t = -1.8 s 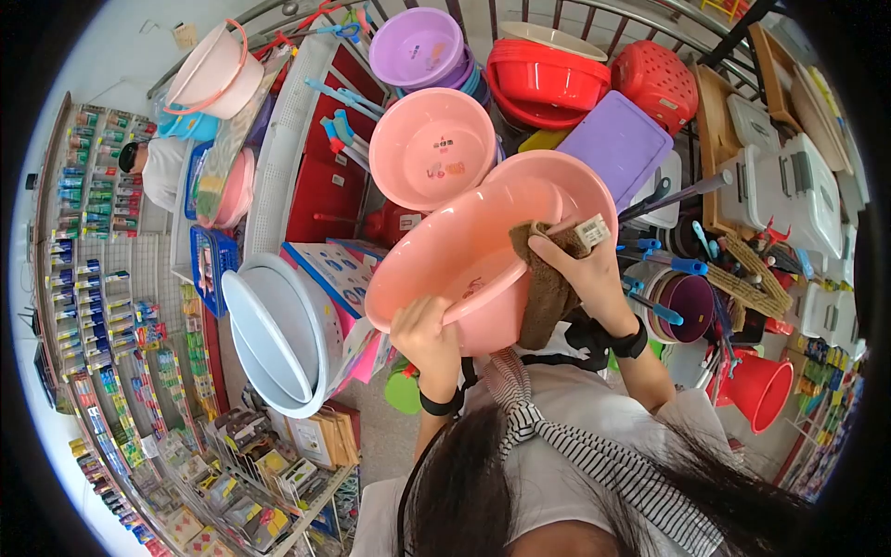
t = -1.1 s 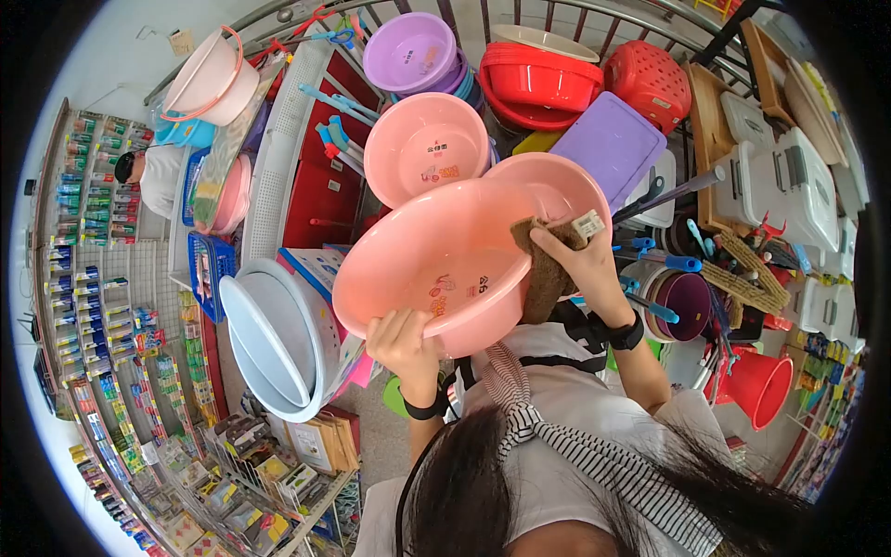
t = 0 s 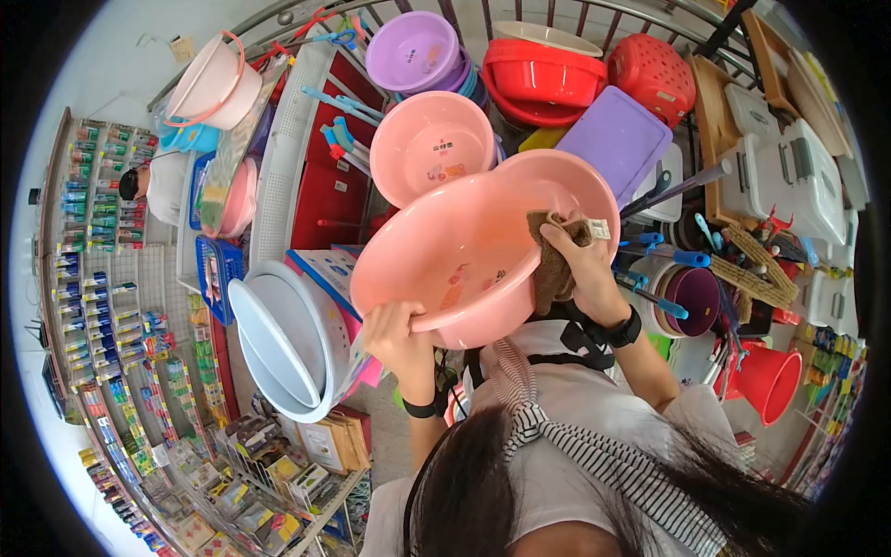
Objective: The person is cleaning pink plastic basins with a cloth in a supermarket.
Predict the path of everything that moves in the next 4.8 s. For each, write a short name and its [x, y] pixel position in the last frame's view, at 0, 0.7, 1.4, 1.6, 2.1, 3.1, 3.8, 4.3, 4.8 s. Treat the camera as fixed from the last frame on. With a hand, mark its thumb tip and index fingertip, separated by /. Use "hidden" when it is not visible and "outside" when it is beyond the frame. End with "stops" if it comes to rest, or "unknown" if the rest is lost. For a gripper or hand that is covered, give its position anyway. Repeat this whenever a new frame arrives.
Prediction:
pink plastic basin: [457, 262] [439, 242] [398, 273] [399, 266] [454, 230] [433, 260] [414, 159] [432, 126] [434, 136]
brown cleaning cloth: [557, 253] [561, 260] [561, 249] [538, 290] [543, 292] [576, 256] [479, 209] [492, 204] [532, 232]
left hand: [421, 313]/[418, 320] [451, 307]/[449, 314] [444, 318]/[440, 328] [430, 319]/[429, 327] [495, 316]/[496, 280] [321, 320]/[324, 315] [359, 215]/[366, 215] [396, 196]/[389, 187] [418, 207]/[401, 209]
right hand: [546, 227]/[551, 223] [550, 230]/[562, 227] [553, 233]/[566, 224] [523, 275]/[530, 270] [514, 261]/[528, 265] [544, 304]/[568, 273] [464, 165]/[470, 178] [477, 160]/[487, 165] [518, 202]/[522, 215]

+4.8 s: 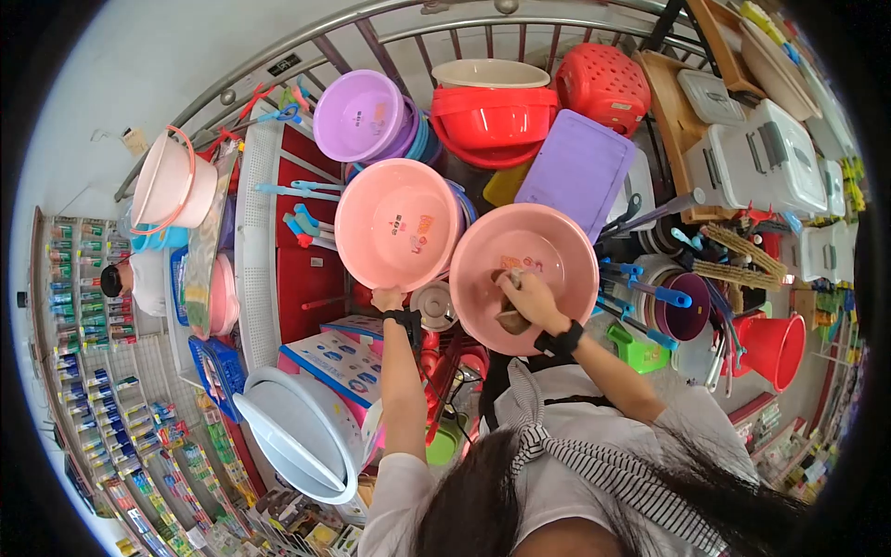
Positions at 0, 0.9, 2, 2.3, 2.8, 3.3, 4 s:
pink plastic basin: [398, 224] [414, 272] stops
pink plastic basin: [523, 278] [527, 283] [525, 283] [527, 286] [527, 288] [503, 306] [418, 320]
brown cleaning cloth: [512, 304] [589, 311] [588, 329] [589, 331] [598, 328] [619, 332] [592, 350]
left hand: [398, 282]/[381, 285] [476, 327]/[459, 321] [475, 319]/[463, 319] [473, 321]/[464, 322] [472, 322]/[463, 318] [434, 371]/[435, 367] [367, 412]/[349, 398]
right hand: [494, 278]/[500, 287] [591, 307]/[609, 302] [588, 302]/[599, 309] [585, 310]/[597, 314] [589, 308]/[600, 311] [594, 322]/[594, 313] [569, 337]/[566, 292]

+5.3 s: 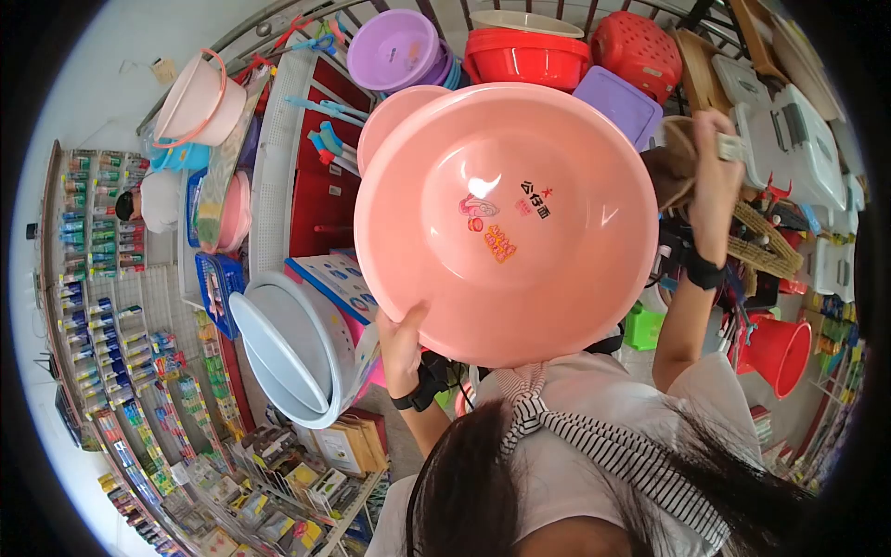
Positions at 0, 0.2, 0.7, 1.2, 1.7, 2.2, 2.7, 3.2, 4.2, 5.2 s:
pink plastic basin: [505, 223] [500, 233] [508, 241] [511, 241] [507, 252] [504, 250] [505, 253] [504, 254] [506, 253] [511, 244]
brown cleaning cloth: [675, 167] [723, 178] [566, 206] [527, 230] [535, 227] [535, 220] [530, 252] [550, 268] [526, 293] [516, 271]
left hand: [423, 301]/[410, 278] [422, 306]/[415, 282] [432, 311]/[426, 283] [435, 315]/[429, 289] [433, 317]/[430, 293] [432, 313]/[428, 291] [434, 315]/[430, 292] [434, 319]/[430, 296] [435, 317]/[432, 294] [440, 309]/[436, 285]
right hand: [700, 119]/[698, 113] [773, 161]/[765, 135] [519, 239]/[504, 194] [466, 271]/[437, 245] [516, 202]/[503, 178] [497, 241]/[482, 212] [496, 289]/[473, 278] [526, 329]/[533, 319] [498, 304]/[502, 309] [484, 296]/[454, 279]

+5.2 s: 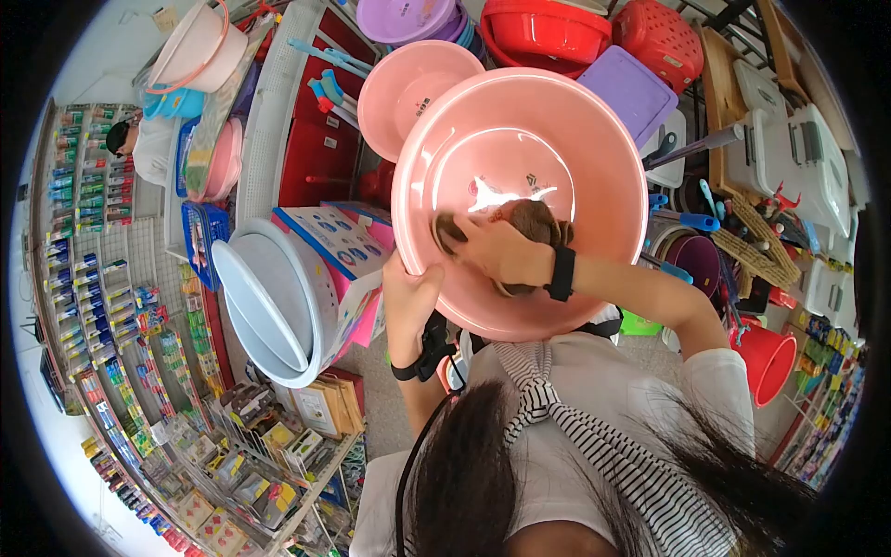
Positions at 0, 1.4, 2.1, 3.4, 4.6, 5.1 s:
brown cleaning cloth: [518, 234] [474, 281] [431, 163] [548, 145] [538, 130] [559, 135]
right hand: [482, 257]/[452, 236] [483, 272]/[466, 268] [443, 193]/[402, 141] [547, 98]/[544, 70] [513, 91]/[512, 71] [543, 81]/[542, 58]

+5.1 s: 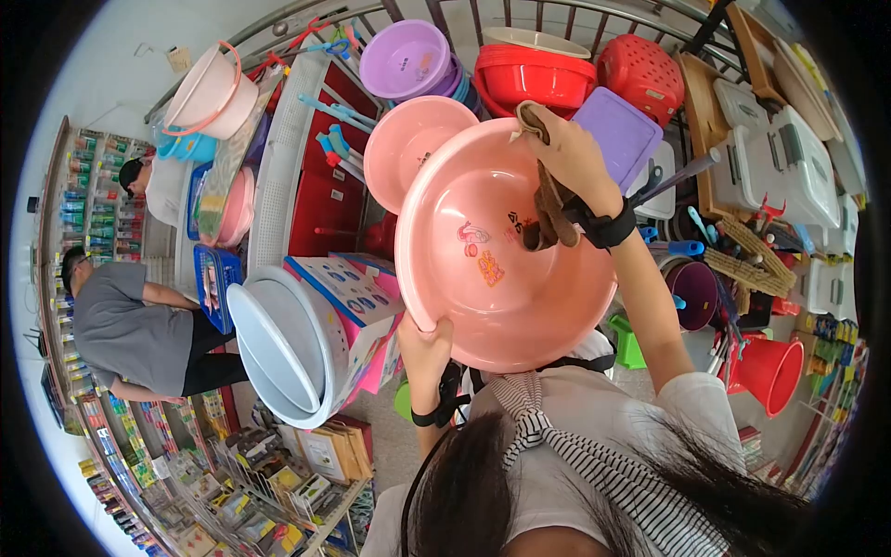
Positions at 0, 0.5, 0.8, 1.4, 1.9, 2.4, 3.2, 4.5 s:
pink plastic basin: [507, 245] [499, 217] [509, 178] [510, 218] [488, 207] [501, 217] [505, 216] [496, 213]
brown cleaning cloth: [547, 184] [579, 160] [570, 165] [558, 178] [484, 256] [490, 249] [532, 251] [515, 235]
left hand: [442, 317]/[438, 301] [438, 314]/[423, 305] [445, 298]/[425, 284] [457, 265]/[446, 263] [464, 266]/[460, 272] [460, 286]/[456, 283] [482, 276]/[481, 278] [478, 275]/[472, 276]
right hand: [530, 136]/[529, 114] [576, 120]/[575, 89] [569, 165]/[571, 124] [561, 190]/[557, 149] [506, 275]/[468, 253] [504, 262]/[469, 245] [521, 280]/[522, 244] [511, 253]/[508, 214]

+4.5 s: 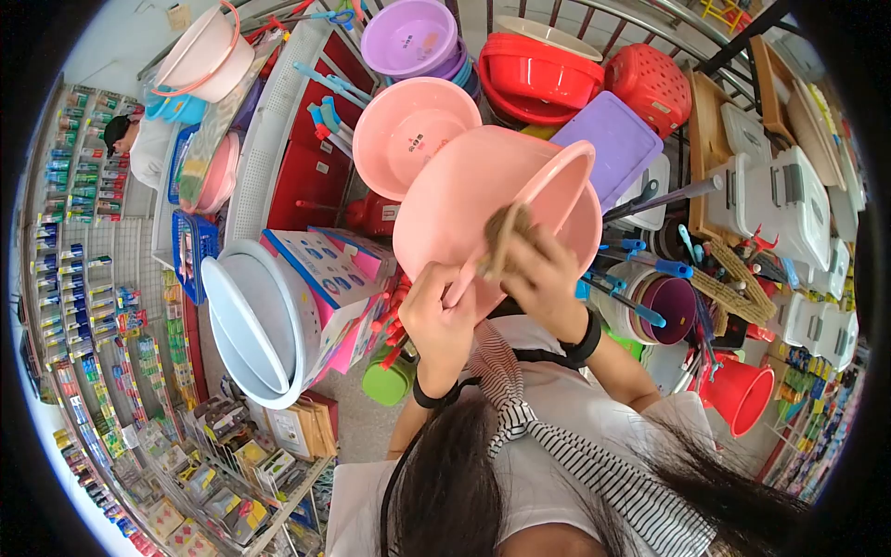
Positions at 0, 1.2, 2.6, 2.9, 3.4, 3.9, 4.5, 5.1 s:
brown cleaning cloth: [507, 241] [529, 221] [533, 236] [522, 244] [553, 202] [559, 205] [478, 255] [486, 259]
left hand: [463, 279]/[458, 280] [457, 266]/[453, 275] [448, 278]/[449, 279] [440, 289]/[440, 294] [429, 296]/[424, 300] [431, 291]/[426, 294] [458, 272]/[456, 273] [445, 282]/[445, 287]
right hand: [500, 259]/[503, 220] [537, 233]/[532, 201] [539, 246]/[542, 213] [515, 264]/[501, 236] [538, 218]/[536, 175] [569, 208]/[569, 167] [494, 279]/[470, 248] [497, 272]/[470, 250]

